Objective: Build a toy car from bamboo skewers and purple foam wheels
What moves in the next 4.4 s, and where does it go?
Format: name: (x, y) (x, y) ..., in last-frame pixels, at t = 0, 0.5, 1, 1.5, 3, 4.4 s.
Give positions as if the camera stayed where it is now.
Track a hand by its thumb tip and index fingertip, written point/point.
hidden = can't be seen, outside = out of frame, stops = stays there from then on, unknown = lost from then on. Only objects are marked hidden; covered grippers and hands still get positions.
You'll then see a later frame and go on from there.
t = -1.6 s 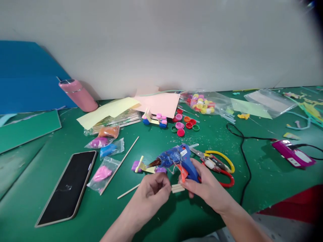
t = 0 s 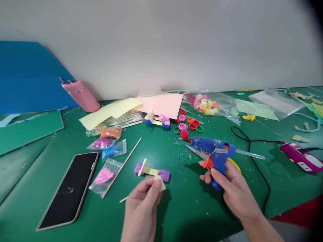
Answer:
blue hot glue gun: (214, 151) (204, 171) (206, 174) (200, 176) stops
small panel of short bamboo sticks: (160, 183) (158, 188) (164, 187) (160, 190) stops
left hand: (160, 179)/(159, 181) (156, 184)/(157, 189) (166, 186)/(167, 193) (160, 194)/(162, 194) stops
right hand: (212, 169)/(206, 162) (207, 185)/(200, 180) (210, 188)/(203, 189) (204, 191)/(196, 182) (202, 193)/(197, 175) (204, 193)/(199, 182)

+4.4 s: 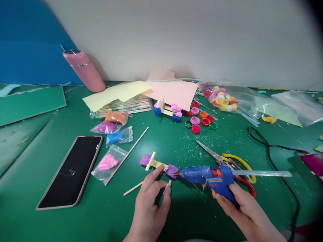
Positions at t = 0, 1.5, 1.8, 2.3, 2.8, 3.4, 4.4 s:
blue hot glue gun: (212, 178) (215, 176) (214, 178) (221, 173) (237, 179) (233, 190) (231, 188)
small panel of short bamboo sticks: (168, 185) (168, 185) (168, 185) (169, 185) (173, 191) stops
left hand: (167, 187)/(171, 189) (168, 187)/(171, 188) (167, 187)/(171, 188) (168, 187)/(171, 189) (174, 196)/(177, 199) stops
right hand: (218, 197)/(211, 183) (218, 194)/(211, 177) (218, 196)/(212, 179) (224, 189)/(217, 184) (239, 194)/(225, 191) (234, 206)/(220, 201) (233, 204)/(224, 203)

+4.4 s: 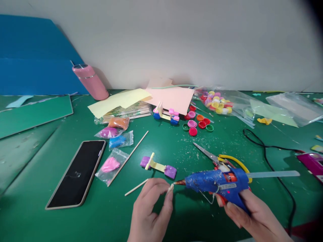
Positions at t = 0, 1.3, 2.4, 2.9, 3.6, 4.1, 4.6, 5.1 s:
blue hot glue gun: (222, 184) (221, 184) (235, 157) (241, 148) stops
small panel of short bamboo sticks: (171, 188) (171, 188) (173, 187) (175, 183) (176, 173) (174, 171) stops
left hand: (171, 193)/(175, 195) (171, 193)/(174, 195) (176, 185)/(176, 192) (176, 182)/(178, 187) (164, 185)/(163, 168) stops

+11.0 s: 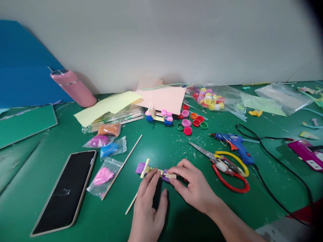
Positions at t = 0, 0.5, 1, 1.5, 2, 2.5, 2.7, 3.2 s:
small panel of short bamboo sticks: (171, 175) (170, 175) (170, 175) (171, 174) (174, 171) (174, 166) stops
left hand: (163, 190)/(162, 173) (162, 190)/(162, 172) (144, 199)/(143, 196) (121, 191)/(124, 194) (133, 186)/(131, 175) (145, 180)/(145, 171) (145, 180)/(144, 169) (121, 179)/(125, 180)
right hand: (173, 179)/(166, 174) (174, 186)/(171, 165) (170, 188)/(169, 169) (172, 182)/(169, 175) (177, 178)/(172, 171) (182, 174)/(175, 158) (185, 176)/(176, 158) (199, 171)/(191, 165)

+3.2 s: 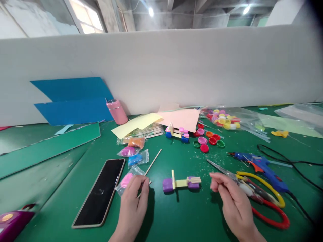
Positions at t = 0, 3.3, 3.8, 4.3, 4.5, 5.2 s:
small panel of short bamboo sticks: (194, 180) (194, 180) (194, 180) (194, 173) stops
toy car with purple wheels: (181, 184) (181, 184) (181, 184) (181, 175) stops
small bag of pink clay: (129, 180) (187, 213) (191, 214) (193, 215) (188, 203) (190, 203)
left hand: (148, 181)/(150, 184) (187, 218)/(181, 195) unknown
right hand: (220, 185)/(211, 177) (199, 204)/(202, 210) (200, 187)/(196, 166) (192, 180)/(189, 173) (196, 179)/(191, 162) (197, 187)/(197, 196)

